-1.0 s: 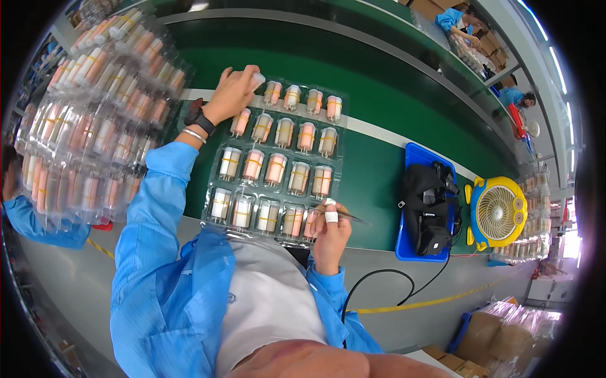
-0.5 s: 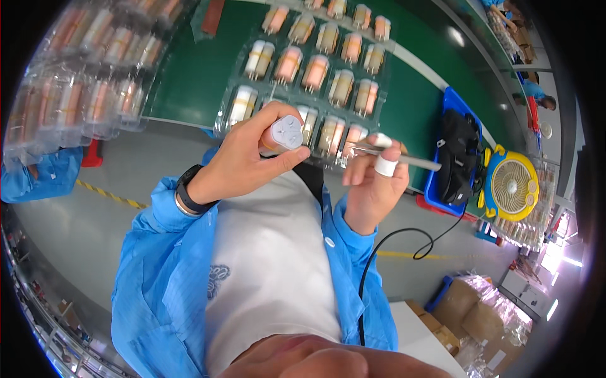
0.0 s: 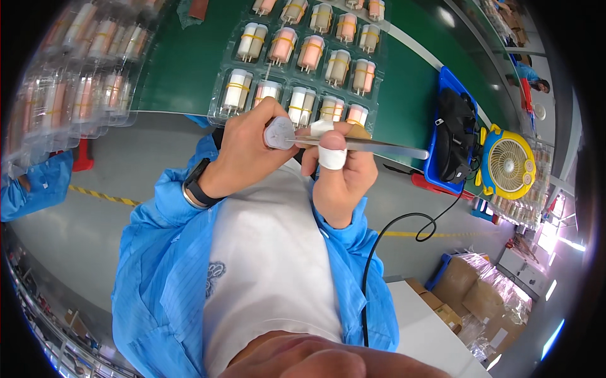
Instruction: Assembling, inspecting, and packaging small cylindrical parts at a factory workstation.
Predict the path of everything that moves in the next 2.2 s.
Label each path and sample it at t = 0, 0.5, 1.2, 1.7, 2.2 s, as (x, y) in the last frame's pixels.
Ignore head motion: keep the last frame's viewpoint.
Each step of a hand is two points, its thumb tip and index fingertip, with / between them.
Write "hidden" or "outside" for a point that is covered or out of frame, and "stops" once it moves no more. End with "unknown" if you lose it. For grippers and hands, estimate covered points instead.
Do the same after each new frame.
metal tweezers: (358, 146) (349, 150) (344, 158) stops
right hand: (314, 140)/(316, 128) (305, 143)/(305, 131) (297, 144)/(299, 138) (313, 149)/(304, 138) (303, 146)/(303, 139)

